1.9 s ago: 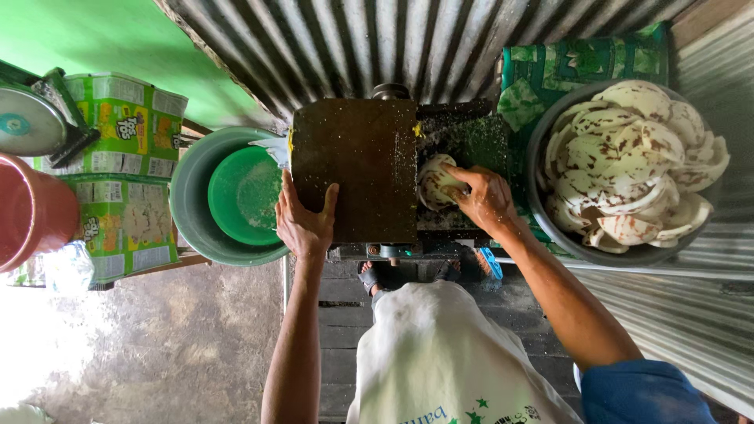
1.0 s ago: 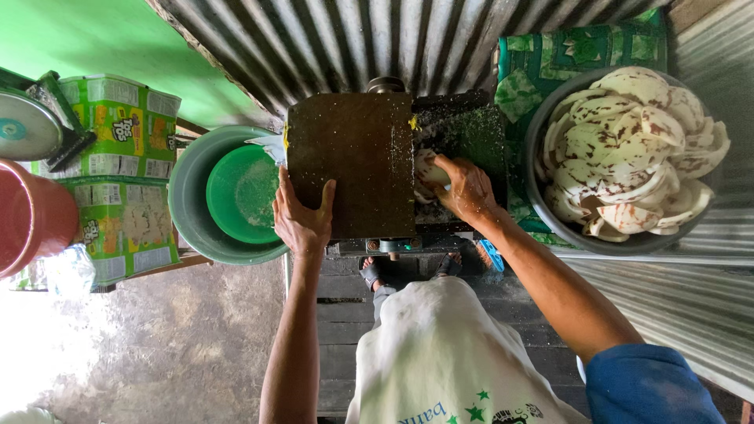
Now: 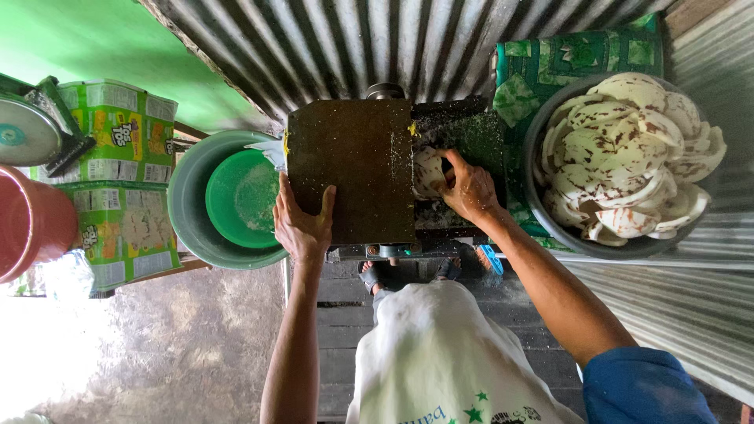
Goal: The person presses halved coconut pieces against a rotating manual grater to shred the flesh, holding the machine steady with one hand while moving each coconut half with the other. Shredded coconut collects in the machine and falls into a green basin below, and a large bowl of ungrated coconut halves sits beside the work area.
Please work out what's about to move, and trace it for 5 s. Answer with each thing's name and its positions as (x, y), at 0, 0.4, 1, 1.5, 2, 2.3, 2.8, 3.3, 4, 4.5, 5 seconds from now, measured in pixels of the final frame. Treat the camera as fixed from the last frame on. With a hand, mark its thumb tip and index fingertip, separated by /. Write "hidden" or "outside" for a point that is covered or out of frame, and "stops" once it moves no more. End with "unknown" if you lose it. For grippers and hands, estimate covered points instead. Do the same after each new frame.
right hand: (436, 184)/(440, 155) (433, 190)/(445, 158) (438, 181)/(446, 154) (444, 177)/(427, 155) (437, 182)/(431, 167) (443, 182)/(441, 156) (453, 192)/(440, 169) (456, 186)/(436, 169) (440, 184)/(440, 168) (450, 177)/(449, 173) (437, 179)/(436, 176)

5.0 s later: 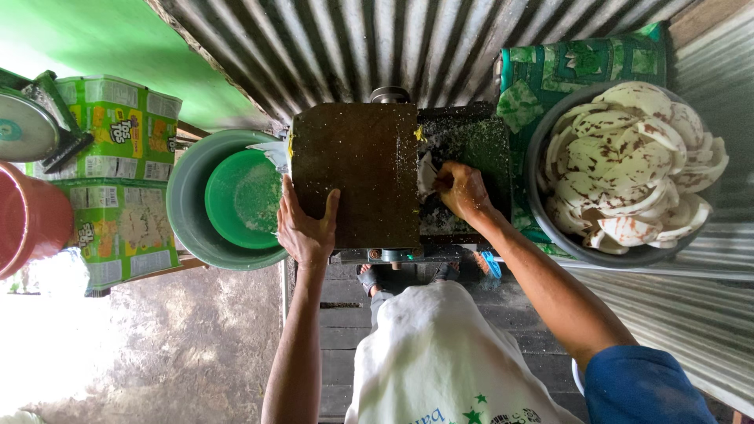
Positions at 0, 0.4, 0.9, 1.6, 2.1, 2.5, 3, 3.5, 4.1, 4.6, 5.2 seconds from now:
left hand: (338, 191)/(281, 177) (337, 188)/(276, 167) outside/(651, 403) (527, 359)/(564, 305) (329, 189)/(268, 173) (345, 191)/(281, 176) (344, 191)/(279, 176) (344, 191)/(279, 176) (343, 191)/(277, 176) (341, 191)/(274, 176) (336, 188)/(265, 174)
right hand: (439, 183)/(438, 180) (439, 182)/(440, 177) (457, 179)/(457, 173) (463, 175)/(455, 168) (442, 174)/(440, 168) (441, 176)/(441, 171) (442, 184)/(437, 176) (445, 185)/(434, 174) (447, 175)/(435, 175) (443, 165)/(450, 185) (434, 174)/(437, 186)

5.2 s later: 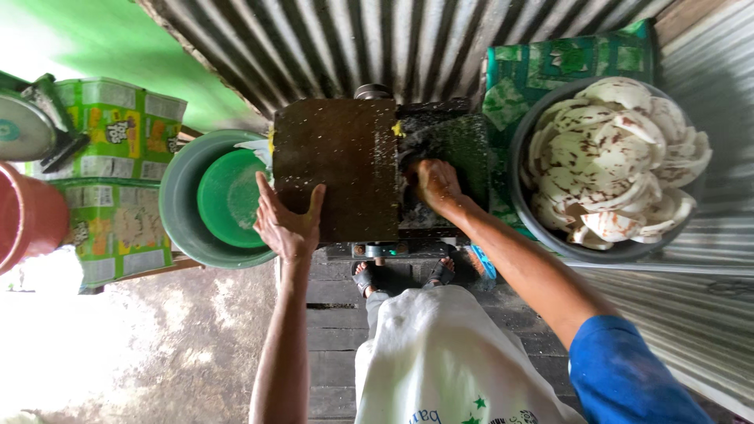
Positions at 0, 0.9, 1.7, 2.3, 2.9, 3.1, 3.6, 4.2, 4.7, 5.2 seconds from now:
peeled coconut piece: (642, 130) (642, 130) (638, 131) (658, 125) (486, 156) (450, 184) (429, 189) (422, 182) stops
left hand: (323, 185)/(253, 172) (309, 188)/(256, 177) (315, 189)/(266, 177) (313, 189)/(263, 178) (318, 188)/(268, 179) (321, 187)/(271, 178) stops
right hand: (425, 174)/(428, 185) (585, 180)/(622, 143) (630, 137)/(652, 118) (656, 129)/(673, 107) (510, 164)/(498, 146) (458, 189)/(456, 159) (446, 198)/(446, 167) (433, 195)/(435, 165) (433, 194)/(432, 170) (434, 190)/(438, 158)

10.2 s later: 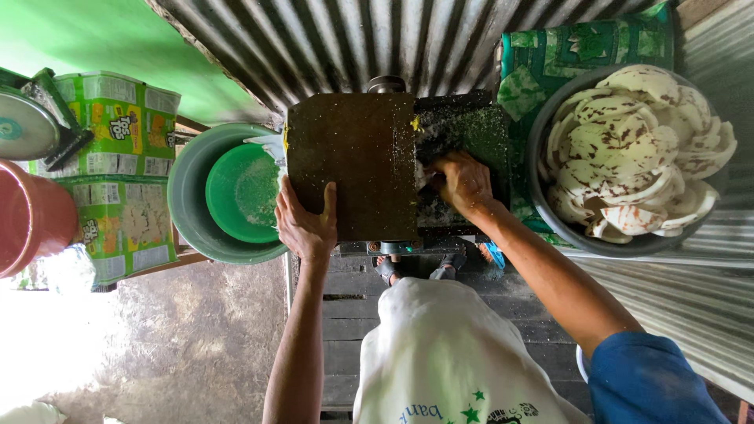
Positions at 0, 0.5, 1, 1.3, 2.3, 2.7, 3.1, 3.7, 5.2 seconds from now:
peeled coconut piece: (655, 147) (655, 147) (655, 147) (655, 147) (655, 147) (638, 149) (647, 160) (530, 162) (436, 171)
left hand: (333, 183)/(280, 176) (332, 184)/(280, 175) (332, 183)/(281, 175) (331, 183)/(281, 175) (317, 186)/(268, 175) (308, 186)/(261, 178) (310, 185)/(263, 177) (324, 182)/(277, 175) (332, 180)/(283, 175)
right hand: (435, 181)/(432, 168) (444, 177)/(427, 171) (439, 174)/(429, 168) (442, 173)/(435, 171) (537, 151)/(545, 143) (596, 172)/(647, 128) (622, 184)/(648, 143) (551, 171)/(532, 130) (448, 178)/(442, 153)

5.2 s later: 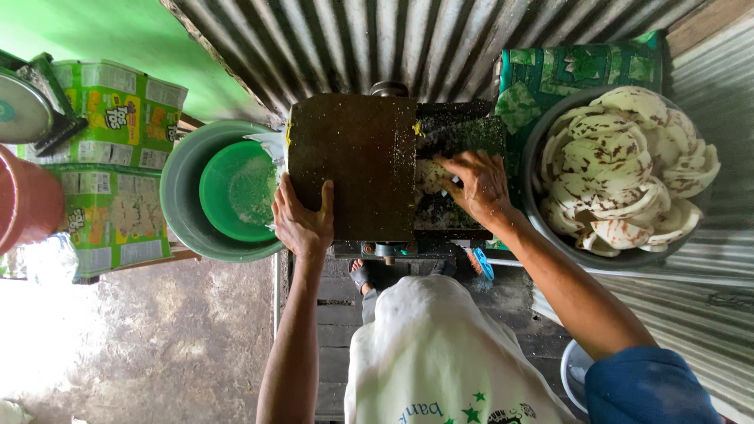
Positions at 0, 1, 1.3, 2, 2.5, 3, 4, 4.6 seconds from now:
peeled coconut piece: (434, 177) (428, 175) (448, 178) (433, 202) (429, 201) (430, 177) stops
right hand: (444, 185)/(440, 161) (426, 181)/(427, 162) (454, 179)/(451, 159) (439, 206)/(433, 187) (435, 202)/(425, 184) (440, 183)/(435, 165) (445, 186)/(439, 171) (442, 182)/(441, 176)

